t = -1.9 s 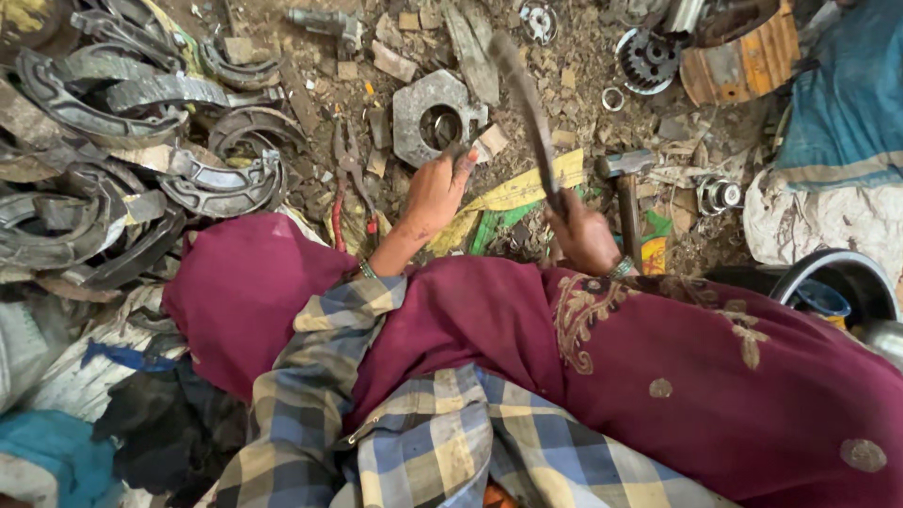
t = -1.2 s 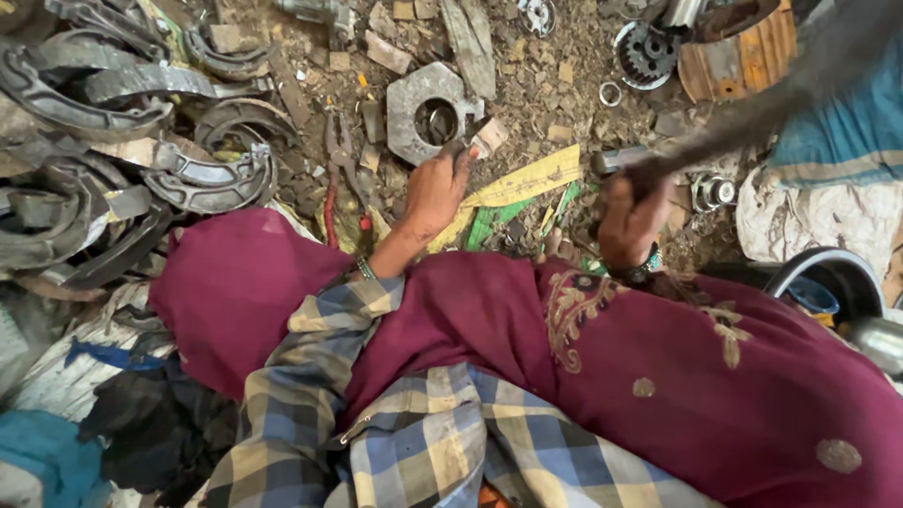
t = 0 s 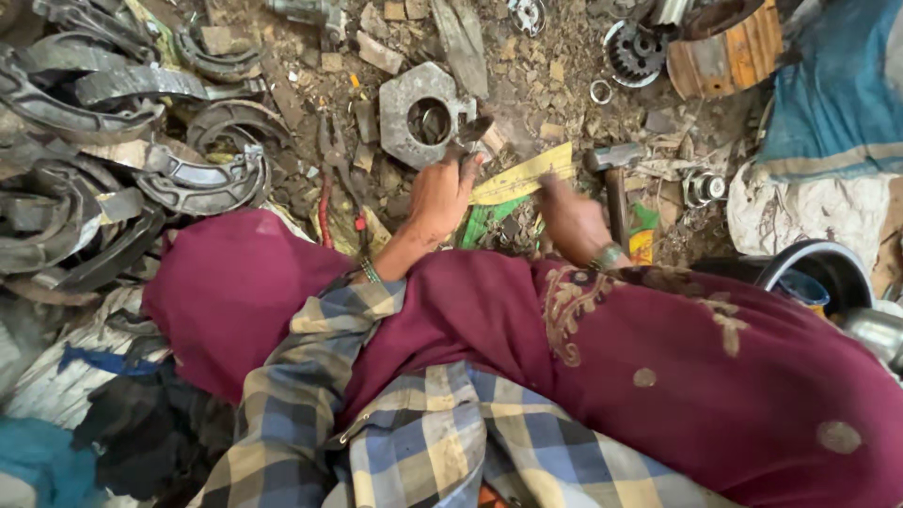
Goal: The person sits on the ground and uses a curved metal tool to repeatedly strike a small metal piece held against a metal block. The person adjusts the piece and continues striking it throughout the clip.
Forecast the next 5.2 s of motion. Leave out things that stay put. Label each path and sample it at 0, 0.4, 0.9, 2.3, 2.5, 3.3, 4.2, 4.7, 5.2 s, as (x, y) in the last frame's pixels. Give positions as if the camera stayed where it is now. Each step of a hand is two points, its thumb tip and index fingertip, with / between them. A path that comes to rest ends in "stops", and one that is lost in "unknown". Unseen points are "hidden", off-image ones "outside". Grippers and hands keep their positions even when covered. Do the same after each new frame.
curved metal blade tool: (519, 152) (760, 198) (771, 191) (761, 148) (500, 100) (490, 125) (499, 123) (556, 96) (572, 89)
small curved brake shoe with tan lining: (478, 140) (478, 136) (477, 132) (474, 129) (470, 131) (448, 121) (447, 127) (458, 129) (452, 123)
left hand: (479, 156)/(462, 158) (478, 154)/(461, 152) (475, 149)/(459, 152) (473, 150)/(458, 142) (476, 146)/(459, 143) (450, 146)/(440, 147) (447, 141)/(443, 148) stops
right hand: (543, 195)/(545, 188) (616, 177)/(614, 163) (644, 181)/(629, 182) (629, 157)/(622, 157) (546, 181)/(553, 175) (534, 205)/(545, 191) (532, 208)/(540, 196) (551, 195)/(559, 187) (559, 179)/(565, 172)

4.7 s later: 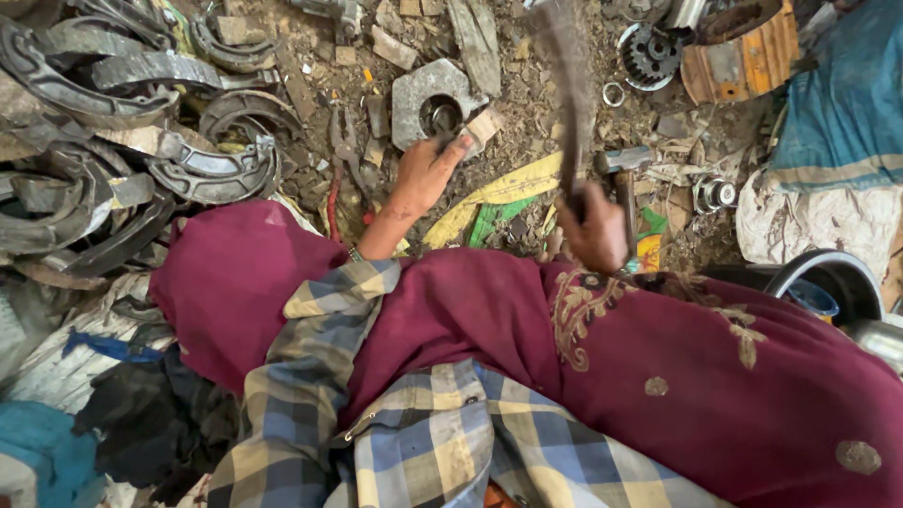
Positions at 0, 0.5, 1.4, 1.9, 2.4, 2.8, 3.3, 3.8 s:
curved metal blade tool: (574, 99) (591, 92) (530, 109) (514, 108) (516, 109) (773, 190) (781, 200) (781, 160)
left hand: (467, 140)/(460, 146) (460, 140)/(459, 148) (473, 145)/(459, 154) (472, 148)/(460, 146) (475, 151)/(463, 153) (484, 159)/(465, 161) (482, 150)/(468, 155) (477, 150)/(464, 159)
right hand: (566, 199)/(573, 191) (573, 183)/(580, 176) (558, 187)/(567, 180) (554, 192)/(560, 175) (560, 189)/(567, 179) (629, 177)/(632, 169) (622, 176)/(631, 171) (615, 177)/(622, 175)

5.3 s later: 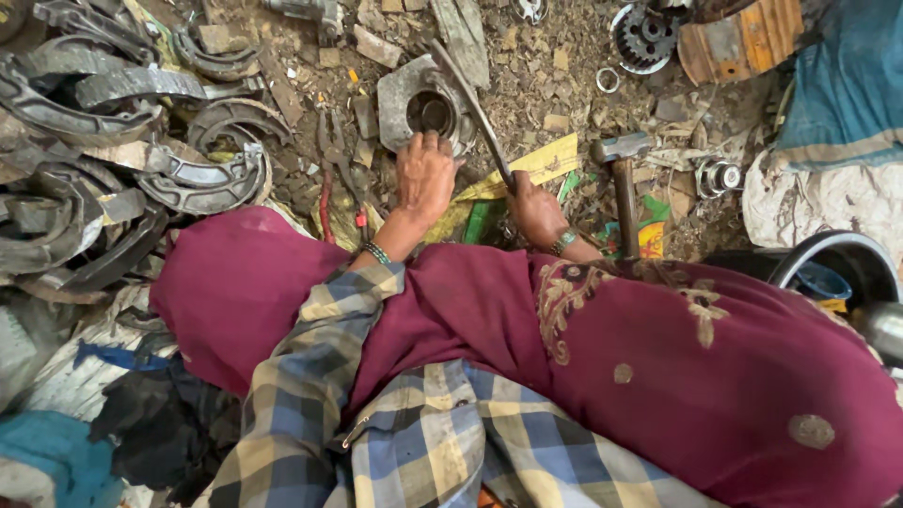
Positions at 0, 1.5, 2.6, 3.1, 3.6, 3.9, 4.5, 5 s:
curved metal blade tool: (477, 113) (526, 110) (528, 111) (525, 98) (557, 57) (590, 18) (628, 3) (547, 33)
small curved brake shoe with tan lining: (457, 120) (462, 106) (411, 65) (426, 73) stops
left hand: (455, 163)/(442, 149) (464, 150)/(462, 116) (415, 84)/(386, 53) (424, 93)/(411, 52) (418, 96)/(410, 55) (417, 95)/(412, 56) (418, 94)/(408, 65) (411, 100)/(405, 65)
right hand: (507, 189)/(518, 174) (524, 184)/(538, 173) (524, 182)/(538, 171) (536, 178)/(548, 160) (533, 129)/(537, 130) (563, 99)/(573, 87) (579, 89)/(588, 75) (535, 129)/(547, 119)

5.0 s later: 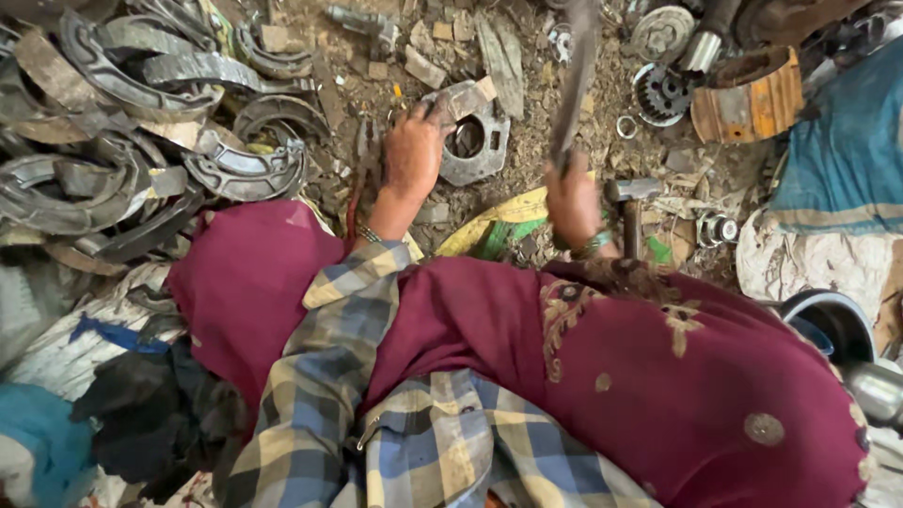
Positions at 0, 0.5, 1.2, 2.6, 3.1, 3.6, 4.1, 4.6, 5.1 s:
curved metal blade tool: (576, 82) (526, 114) (587, 84) (594, 90) (517, 145) (526, 161) (519, 183) (512, 186) (561, 151)
small curved brake shoe with tan lining: (460, 100) (456, 100) (466, 105) (465, 102) (462, 113) (462, 110) (468, 160) (463, 155) (494, 171)
left hand: (443, 125)/(442, 93) (428, 118)/(432, 91) (449, 127)/(446, 101) (453, 129)/(446, 96) (452, 136)/(434, 100) (466, 135)/(441, 112) (458, 158)/(460, 151) (452, 139)/(432, 179) (489, 147)/(466, 181)
right hand: (554, 167)/(565, 159) (526, 186)/(541, 164) (561, 165)/(569, 155) (556, 170)/(572, 154) (525, 221)/(541, 205) (536, 241)/(545, 227) (525, 250)/(534, 241) (521, 255)/(532, 247) (543, 226)/(553, 215)

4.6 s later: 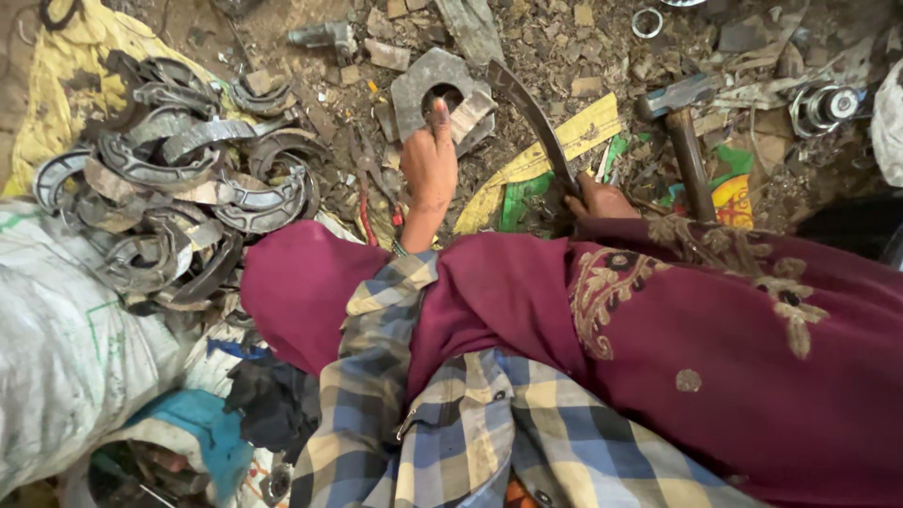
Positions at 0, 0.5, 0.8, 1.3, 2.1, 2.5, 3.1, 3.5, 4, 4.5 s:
curved metal blade tool: (540, 127) (571, 73) (516, 77) (566, 72) (526, 78) (787, 99) (501, 92) (776, 83) (749, 66) (747, 87)
small curved brake shoe with tan lining: (464, 116) (494, 124) (494, 128) (482, 124) (498, 125) stops
left hand: (442, 106)/(445, 149) (475, 102)/(472, 143) (477, 108)/(472, 147) (460, 107)/(466, 146) (484, 106)/(483, 139) (488, 107)/(487, 148) (491, 105)/(487, 141) (488, 102)/(485, 141) stops
right hand: (567, 200)/(580, 188) (571, 165)/(581, 149) (555, 170)/(565, 145) (576, 156)/(587, 138) (572, 161)/(576, 146) (598, 145)/(604, 137) (562, 165)/(572, 153) (597, 140)/(605, 132) (598, 141)/(610, 126) (578, 153)/(589, 135)

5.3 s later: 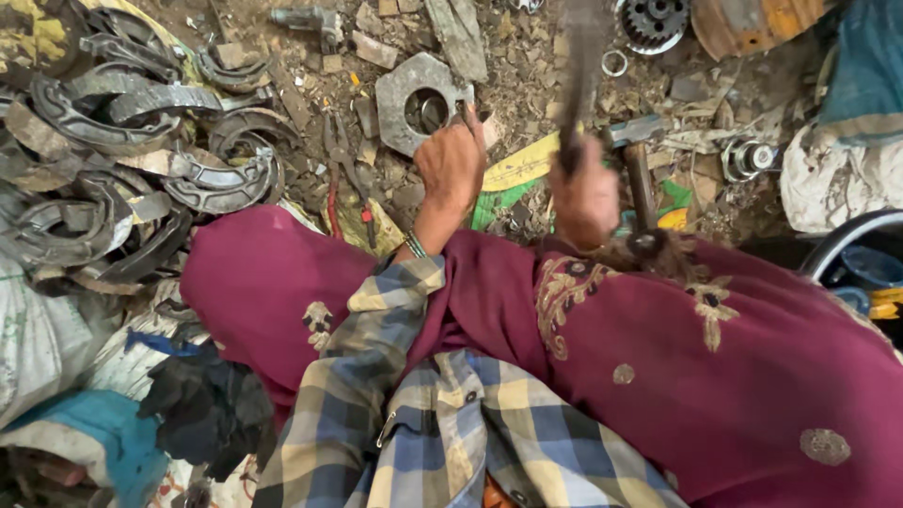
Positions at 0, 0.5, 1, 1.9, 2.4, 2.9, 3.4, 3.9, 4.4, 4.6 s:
curved metal blade tool: (578, 78) (598, 80) (640, 83) (536, 87) (547, 78) (560, 80) (562, 76) (582, 78) (567, 83) (626, 102)
right hand: (557, 161)/(569, 154) (562, 167)/(576, 153) (574, 163)/(588, 150) (541, 176)/(557, 156) (548, 170)/(560, 154) (557, 168)/(569, 156) (556, 170)/(568, 157) (561, 169)/(573, 152) (553, 177)/(568, 162) (546, 175)/(564, 159)

